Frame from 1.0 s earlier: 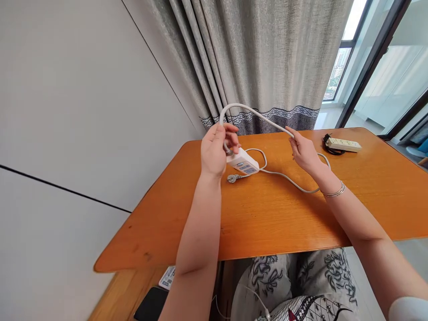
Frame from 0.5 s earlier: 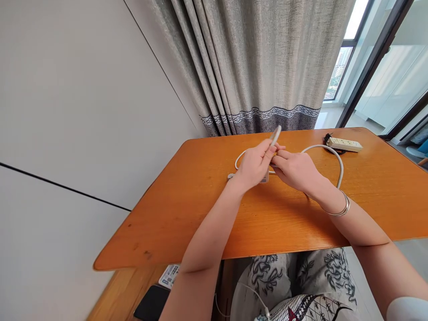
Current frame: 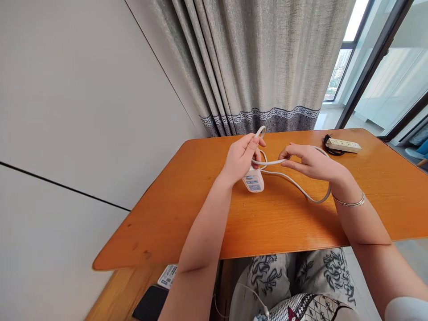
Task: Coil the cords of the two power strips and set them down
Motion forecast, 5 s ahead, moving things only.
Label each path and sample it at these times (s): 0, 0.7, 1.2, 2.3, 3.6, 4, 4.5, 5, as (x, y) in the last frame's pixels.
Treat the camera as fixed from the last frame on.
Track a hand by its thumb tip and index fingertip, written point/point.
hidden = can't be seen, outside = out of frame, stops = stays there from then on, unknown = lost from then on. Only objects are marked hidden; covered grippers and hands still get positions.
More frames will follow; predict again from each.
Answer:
white power strip with blue sockets and white cord: (253, 179) (259, 187) (224, 221) (233, 200) (261, 197) (264, 184) (263, 181) (265, 175)
left hand: (262, 134)/(262, 147) (253, 130)/(241, 158) (142, 157)/(155, 191) (187, 141)/(191, 169) (238, 138)/(240, 149) (221, 127)/(226, 143) (233, 124)/(236, 146) (248, 135)/(264, 137)
right hand: (280, 164)/(281, 165) (293, 148)/(284, 137) (402, 147)/(398, 148) (355, 161)/(356, 165) (282, 129)/(268, 137) (270, 152)/(263, 148) (276, 156)/(279, 135) (276, 166)/(271, 146)

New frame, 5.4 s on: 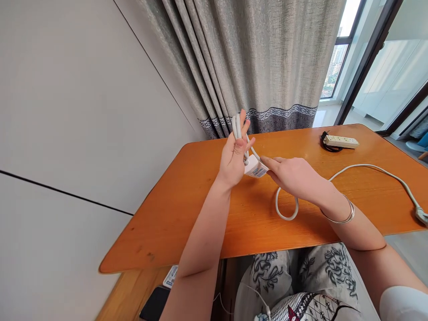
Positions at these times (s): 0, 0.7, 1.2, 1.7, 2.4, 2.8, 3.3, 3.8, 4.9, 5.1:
white power strip with blue sockets and white cord: (256, 167) (249, 178) (256, 214) (259, 214) (265, 191) (251, 178) (256, 174) (256, 175) (268, 199) (269, 199)
left hand: (239, 138)/(252, 119) (258, 144)/(260, 127) (270, 157)/(272, 173) (273, 159)/(270, 177) (212, 122)/(229, 143) (179, 117)/(203, 144) (223, 139)/(241, 115) (247, 146)/(256, 124) (273, 156)/(275, 167) (268, 152)/(272, 168)
right hand: (270, 169)/(264, 165) (266, 176)/(255, 174) (276, 164)/(272, 151) (274, 165)/(284, 164) (266, 157)/(258, 132) (268, 154)/(257, 137) (269, 165)/(253, 147) (269, 171)/(260, 165) (281, 144)/(267, 138) (284, 141)/(269, 136)

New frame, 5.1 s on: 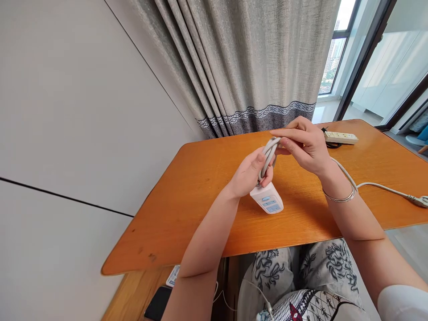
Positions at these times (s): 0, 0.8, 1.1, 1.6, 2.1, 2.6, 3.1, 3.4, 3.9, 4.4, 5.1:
white power strip with blue sockets and white cord: (267, 197) (264, 192) (255, 183) (250, 168) (256, 180) (236, 132) (262, 200) (262, 208) (252, 178) (257, 184) (261, 212)
left hand: (264, 149)/(269, 165) (204, 122)/(230, 146) (181, 116)/(212, 139) (232, 136)/(239, 122) (250, 148)/(262, 131) (256, 139)/(254, 139) (271, 157)/(276, 166) (230, 135)/(247, 160) (179, 125)/(218, 141) (264, 144)/(269, 140) (252, 147)/(254, 162)
right hand: (280, 138)/(266, 133) (262, 147)/(256, 153) (268, 170)/(258, 151) (270, 170)/(257, 162) (272, 190)/(253, 175) (281, 158)/(274, 151) (279, 134)/(271, 134) (278, 131)/(265, 139) (268, 175)/(257, 163) (265, 162)/(259, 167) (282, 133)/(266, 123)

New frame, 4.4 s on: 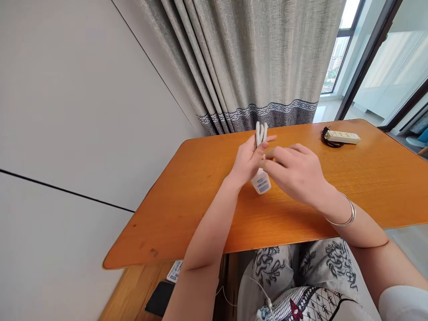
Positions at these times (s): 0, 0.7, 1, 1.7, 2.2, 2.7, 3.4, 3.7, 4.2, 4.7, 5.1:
white power strip with blue sockets and white cord: (261, 181) (268, 207) (261, 200) (256, 164) (270, 141) (269, 140) (309, 153) (374, 162) (375, 166) (376, 167) (378, 170)
left hand: (268, 141)/(272, 138) (258, 143)/(258, 159) (260, 130)/(254, 150) (239, 120)/(241, 132) (257, 133)/(264, 137) (245, 125)/(261, 134) (283, 163)/(277, 148) (277, 168)/(277, 160) (274, 170)/(278, 169) (275, 172)/(279, 172) (276, 173)/(280, 172)
right hand: (269, 159)/(263, 165) (288, 130)/(271, 120) (277, 128)/(277, 146) (265, 179)/(262, 167) (279, 134)/(277, 123) (273, 136)/(278, 133) (312, 152)/(318, 148) (371, 163)/(380, 159) (377, 166)/(383, 164) (379, 159)/(388, 158) (304, 164)/(305, 152)

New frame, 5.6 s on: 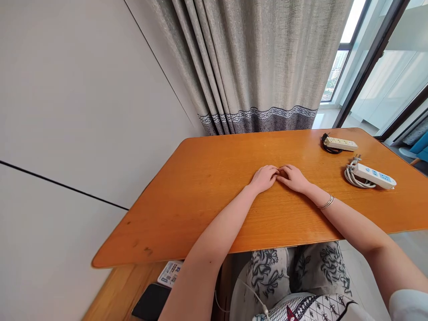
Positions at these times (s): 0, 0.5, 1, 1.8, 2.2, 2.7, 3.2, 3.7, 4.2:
right hand: (277, 177)/(277, 172) (277, 179)/(277, 172) (277, 180)/(276, 172) (276, 179)/(276, 172) (277, 179)/(277, 172) (277, 179)/(277, 172) (276, 179)/(276, 172) (278, 181)/(277, 172) (361, 175)/(364, 163)

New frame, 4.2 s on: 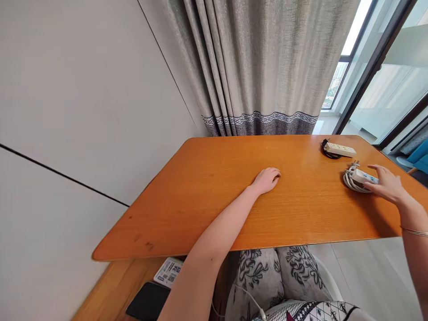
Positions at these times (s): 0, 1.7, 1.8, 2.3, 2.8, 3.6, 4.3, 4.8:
white power strip with blue sockets and white cord: (367, 179) (353, 169) (357, 170) (372, 168) stops
cream power strip with black cord: (340, 150) (340, 150) (340, 150) (340, 150) (335, 147) (306, 129) (345, 147) (382, 175)
left hand: (276, 178)/(281, 178) (210, 167)/(210, 164) (218, 176)/(221, 168) (242, 178)/(245, 179) (255, 173)/(259, 166) (275, 165)/(278, 160) (210, 119)/(202, 110) (157, 121)/(176, 127)
right hand: (359, 180)/(362, 169) (351, 180)/(352, 168) (357, 178)/(356, 165) (381, 173)/(368, 165) (340, 152)/(338, 143) (304, 138)/(306, 124) (341, 158)/(344, 141) (382, 182)/(377, 171)

